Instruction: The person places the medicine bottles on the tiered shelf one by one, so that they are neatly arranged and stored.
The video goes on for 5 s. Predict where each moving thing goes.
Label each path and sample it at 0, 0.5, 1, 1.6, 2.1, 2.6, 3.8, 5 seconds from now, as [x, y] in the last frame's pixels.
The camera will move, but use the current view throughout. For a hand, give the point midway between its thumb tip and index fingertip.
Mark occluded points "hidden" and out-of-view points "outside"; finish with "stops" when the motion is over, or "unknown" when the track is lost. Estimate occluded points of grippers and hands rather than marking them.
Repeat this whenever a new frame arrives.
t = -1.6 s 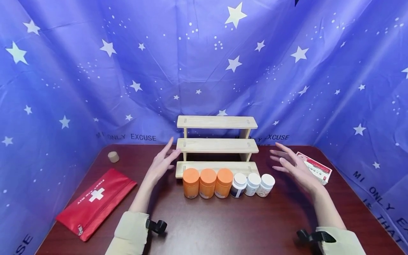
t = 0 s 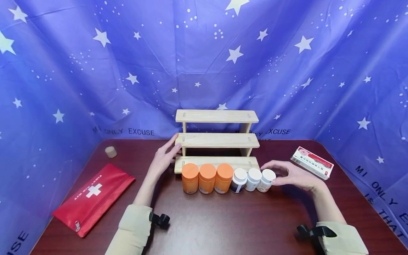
white bottle with orange label: [266, 181] [267, 181] [271, 177] [270, 156] [250, 132] [231, 115] [201, 104] [199, 105]
right hand: [271, 177] [270, 179] [275, 174] [275, 153] [254, 127] [234, 107] [201, 96] [207, 102]

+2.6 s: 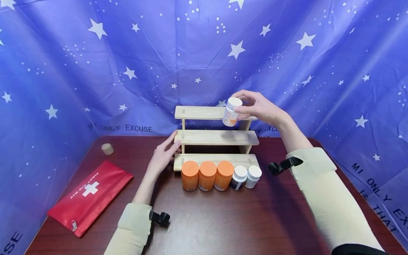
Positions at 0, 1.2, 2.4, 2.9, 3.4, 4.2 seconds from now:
white bottle with orange label: [232, 112] [201, 100] stops
right hand: [235, 105] [201, 93] [208, 98] [224, 105] [237, 112] [252, 149]

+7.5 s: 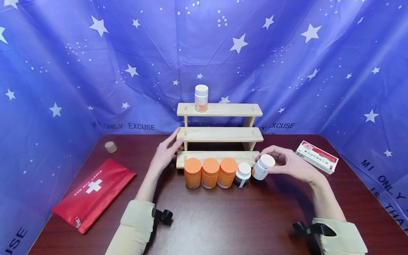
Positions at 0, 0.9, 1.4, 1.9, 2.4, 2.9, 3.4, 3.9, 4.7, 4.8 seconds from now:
white bottle with pale label: [263, 167] [262, 146] [256, 125] [241, 107] [227, 96] [222, 96] stops
right hand: [266, 164] [266, 140] [260, 118] [243, 99] [228, 88] [223, 88] stops

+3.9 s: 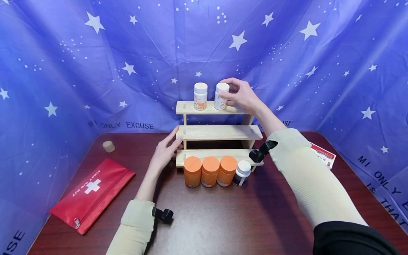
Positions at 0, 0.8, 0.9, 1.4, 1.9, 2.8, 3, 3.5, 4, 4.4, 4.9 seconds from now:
right hand: [222, 89] [222, 89] [223, 88] [235, 89] [248, 98] [254, 139] [252, 145] [248, 155] [246, 165] [245, 169] [245, 170]

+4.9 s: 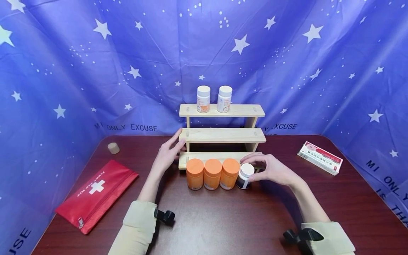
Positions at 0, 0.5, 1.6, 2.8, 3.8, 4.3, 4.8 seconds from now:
dark bottle with white cap: [245, 176] [248, 171] [255, 154] [252, 102] [246, 98] stops
right hand: [247, 173] [251, 166] [261, 148] [257, 94] [250, 90] stops

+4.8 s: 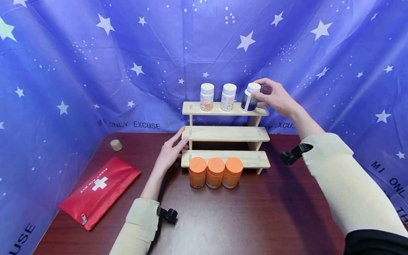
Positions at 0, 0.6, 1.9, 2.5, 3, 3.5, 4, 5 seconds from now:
orange bottle: [233, 173] [233, 173] [233, 173] [233, 173] [233, 173] [232, 173] [232, 173] [238, 162]
right hand: [255, 88] [259, 87] [256, 132] [242, 148] [235, 161] [233, 169] [233, 171] [239, 155]

